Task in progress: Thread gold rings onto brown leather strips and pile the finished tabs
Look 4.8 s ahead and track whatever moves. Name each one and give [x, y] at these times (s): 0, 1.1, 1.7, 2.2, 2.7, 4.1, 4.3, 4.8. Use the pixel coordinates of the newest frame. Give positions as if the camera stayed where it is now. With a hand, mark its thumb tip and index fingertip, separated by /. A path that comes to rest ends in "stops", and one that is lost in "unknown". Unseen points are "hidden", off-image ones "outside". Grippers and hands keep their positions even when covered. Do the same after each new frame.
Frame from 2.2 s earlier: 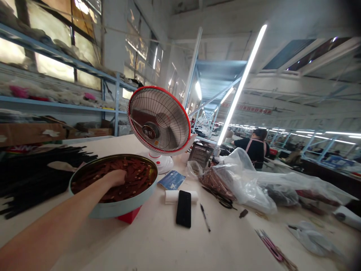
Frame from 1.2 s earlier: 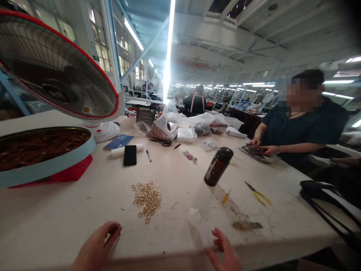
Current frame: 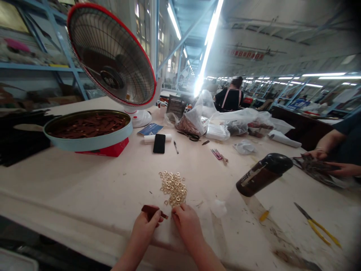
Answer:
brown leather strip: [153, 211] [176, 245] [189, 269] outside [191, 270] [221, 268] [220, 268] [211, 253]
gold ring: hidden [192, 258] outside outside hidden hidden hidden hidden
left hand: [161, 210]/[159, 211] [189, 256]/[184, 257] outside outside outside outside outside [204, 267]/outside
right hand: [176, 215]/[172, 217] [197, 269]/outside outside outside outside outside outside [216, 252]/[210, 263]

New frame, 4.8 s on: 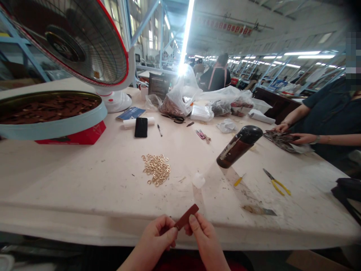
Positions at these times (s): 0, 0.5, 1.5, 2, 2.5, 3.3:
brown leather strip: [187, 217] [166, 204] [173, 211] [177, 214] [179, 214] [181, 217]
small white glue bottle: [198, 180] [199, 179] [179, 229] [183, 232] [185, 233] [210, 229]
left hand: [179, 229]/[173, 234] [161, 215]/[156, 222] [166, 231]/[167, 237] [169, 234]/[167, 240] [173, 235]/[170, 242] [174, 232]/[168, 242]
right hand: [190, 216]/[186, 225] [198, 182]/[202, 178] [191, 232]/[181, 224] [194, 236]/[186, 227] [198, 236]/[188, 228] [208, 235]/[207, 224]

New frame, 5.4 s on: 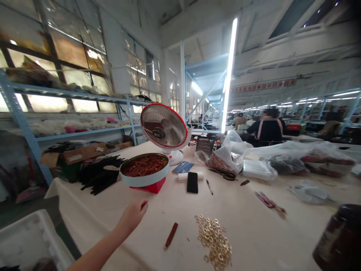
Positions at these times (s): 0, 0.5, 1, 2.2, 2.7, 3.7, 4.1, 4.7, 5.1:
brown leather strip: hidden hidden hidden [193, 266] outside outside outside outside outside

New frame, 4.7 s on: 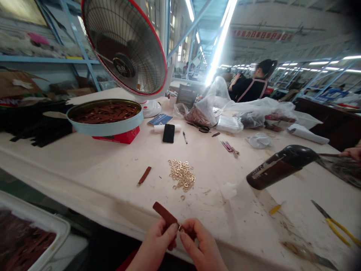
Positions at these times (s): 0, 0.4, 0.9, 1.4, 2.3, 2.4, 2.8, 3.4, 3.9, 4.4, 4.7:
brown leather strip: [166, 215] [174, 215] [194, 222] [195, 218] [192, 209] [191, 207] [179, 203] [178, 206] [175, 205] [174, 203] [174, 202]
small white glue bottle: [228, 190] [228, 190] [228, 190] [228, 190] [228, 190] [228, 190] [228, 190] [195, 218] [183, 221] [181, 216] [181, 216]
gold ring: [180, 227] hidden hidden hidden hidden hidden hidden [172, 219] [170, 219] [170, 215] [170, 215]
left hand: [180, 224]/[179, 231] [182, 231]/[182, 237] [184, 237]/[184, 240] [186, 232]/[180, 242] [185, 218]/[180, 223] [186, 218]/[179, 222] [175, 211]/[170, 217] [173, 220]/[169, 226] [170, 222]/[170, 227] [169, 218]/[168, 224] [169, 218]/[168, 224]
right hand: [182, 234]/[181, 235] [180, 237]/[182, 244] [184, 228]/[183, 231] [186, 225]/[181, 227] [185, 214]/[181, 219] [184, 212]/[181, 219] [236, 210]/[241, 207] [200, 222]/[196, 213] [193, 222]/[182, 215] [192, 216]/[181, 211] [190, 217]/[182, 212]

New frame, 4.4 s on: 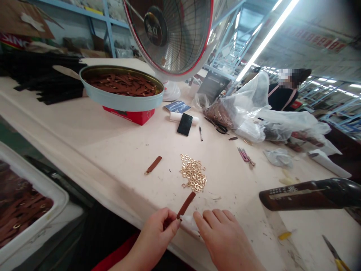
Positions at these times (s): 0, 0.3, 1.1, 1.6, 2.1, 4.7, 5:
brown leather strip: [186, 205] [186, 204] [189, 208] [190, 207] [192, 214] [157, 166] [157, 166]
brown leather strip: hidden hidden hidden hidden hidden [174, 140] [173, 160]
small white glue bottle: [192, 222] [192, 222] [199, 232] [198, 231] [239, 216] [237, 214] [237, 214]
gold ring: [180, 218] [180, 217] [184, 223] [183, 222] hidden [149, 174] [149, 174]
left hand: [179, 221]/[177, 227] [180, 221]/[177, 228] [190, 230]/[183, 237] [192, 227]/[183, 234] [187, 232]/[180, 236] [170, 145]/[174, 141] [163, 194]/[178, 188]
right hand: [206, 227]/[195, 219] [204, 227]/[196, 219] [213, 239]/[205, 231] [211, 239]/[205, 231] [235, 221]/[237, 215] unknown

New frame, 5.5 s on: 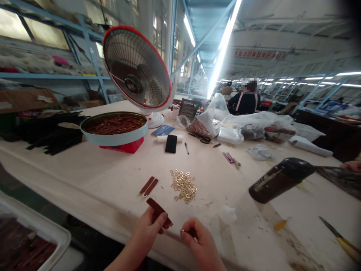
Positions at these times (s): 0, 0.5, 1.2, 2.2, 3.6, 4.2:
brown leather strip: [159, 211] [165, 225] [164, 228] [168, 229] [194, 226] [197, 233]
left hand: [168, 214]/[165, 216] [177, 227]/[177, 230] [180, 232]/[176, 236] [183, 243]/[181, 252] [187, 241]/[185, 245] [186, 243]/[185, 248]
right hand: [183, 233]/[185, 235] [184, 231]/[183, 233] [184, 234]/[183, 243] [181, 251]/[178, 256] [187, 233]/[184, 232] [185, 240]/[181, 237]

